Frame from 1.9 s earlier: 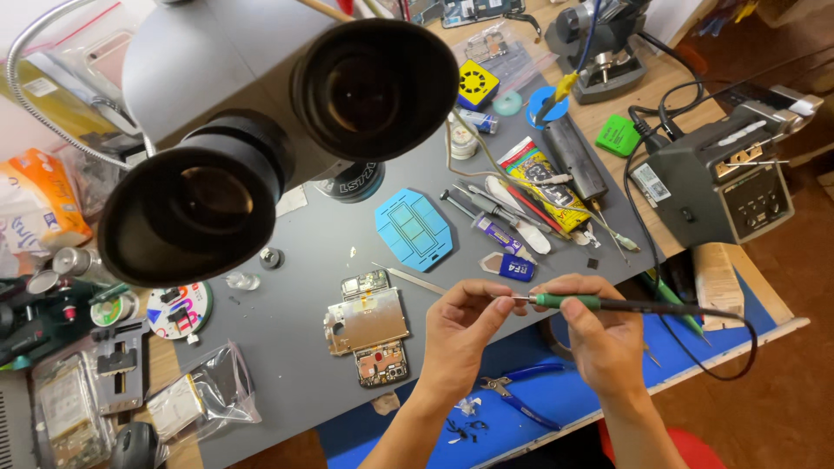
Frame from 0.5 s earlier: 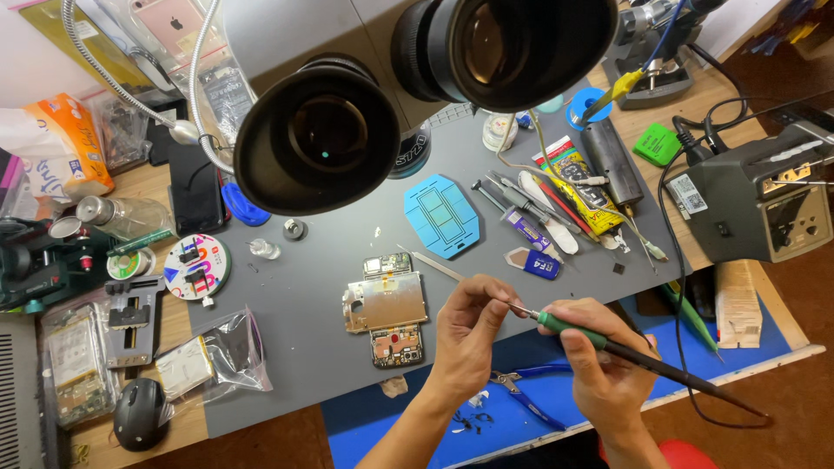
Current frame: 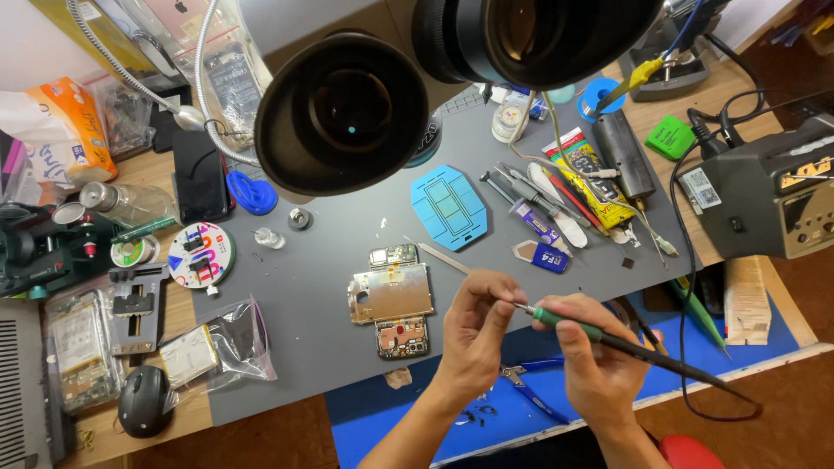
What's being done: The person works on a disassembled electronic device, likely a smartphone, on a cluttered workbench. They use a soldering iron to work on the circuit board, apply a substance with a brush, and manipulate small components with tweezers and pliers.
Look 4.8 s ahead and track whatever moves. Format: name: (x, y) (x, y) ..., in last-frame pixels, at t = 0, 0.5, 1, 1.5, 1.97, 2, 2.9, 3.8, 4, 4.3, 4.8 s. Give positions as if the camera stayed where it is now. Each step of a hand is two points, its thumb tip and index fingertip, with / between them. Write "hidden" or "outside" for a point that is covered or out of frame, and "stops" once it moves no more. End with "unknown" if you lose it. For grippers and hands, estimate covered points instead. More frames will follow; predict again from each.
green and black soldering iron: (599, 336) outside (804, 250) outside (548, 350) (535, 351) (443, 327) (434, 322) stops
green desoldering wick spool: hidden (486, 310) (515, 310) (644, 317) (418, 325) (406, 325) (380, 321) stops
left hand: (508, 300)/(511, 298) (499, 325)/(490, 307) (527, 332)/(524, 304) (642, 334)/(650, 310) (413, 340)/(417, 322) (401, 343)/(405, 322) (369, 333)/(373, 320) stops
right hand: (567, 321)/(550, 304) (817, 263)/outside (747, 220)/outside (793, 246)/outside (531, 337)/(517, 315) (516, 339)/(501, 319) (426, 322)/(425, 306) (419, 320)/(418, 304) stops

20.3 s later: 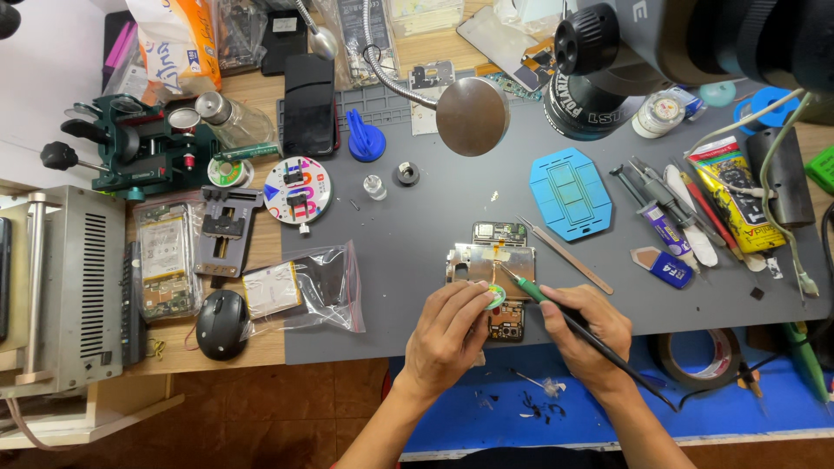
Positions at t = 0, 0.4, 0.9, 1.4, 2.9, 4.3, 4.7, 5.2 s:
green and black soldering iron: (559, 311) (551, 309) (628, 327) outside hidden hidden hidden hidden
green desoldering wick spool: (494, 296) (495, 295) (493, 299) (441, 285) (629, 319) stops
disassembled phone with metal shield: (495, 271) (495, 271) (495, 271) (495, 271) (495, 271) (466, 267) (477, 266) (479, 267)
metal tweezers: (569, 257) (569, 257) (569, 257) (569, 257) (569, 257) (567, 264) (564, 310) (533, 334)
left hand: (486, 309)/(491, 294) (487, 310)/(492, 292) (499, 315)/(499, 299) (449, 296)/(454, 282) (555, 317)/(500, 280) (433, 305)/(416, 245) (447, 302)/(438, 246) (468, 293)/(457, 265)
right hand: (545, 305)/(544, 289) (535, 305)/(535, 287) (614, 310)/(621, 306) outside unknown

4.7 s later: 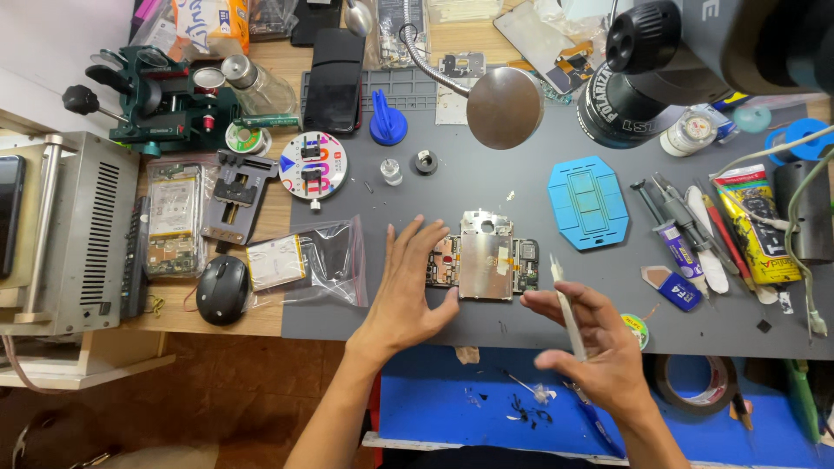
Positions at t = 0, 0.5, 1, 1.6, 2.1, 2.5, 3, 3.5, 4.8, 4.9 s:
metal tweezers: (568, 314) (534, 335) (527, 331) (530, 333) (556, 239) (558, 258) stops
small crumpled white wipe: (467, 354) (467, 354) (467, 354) (467, 354) (467, 354) (467, 354) (467, 355) (479, 360) (496, 382) (495, 381)
left hand: (452, 292)/(450, 234) (474, 286)/(467, 256) (477, 284)/(471, 273) (477, 284)/(472, 273) (480, 282)/(481, 263) (469, 279)/(469, 254) (475, 372)/(471, 356) (478, 375)/(475, 365) (505, 395)/(493, 393) (507, 396)/(496, 386)
right hand: (544, 363)/(560, 289) (523, 330)/(520, 309) (514, 324)/(519, 309) (519, 325)/(524, 312) (557, 280)/(565, 243) (608, 291)/(617, 267) (569, 385)/(568, 387) (547, 403)/(550, 387) (512, 390)/(503, 374) (513, 390)/(505, 380)

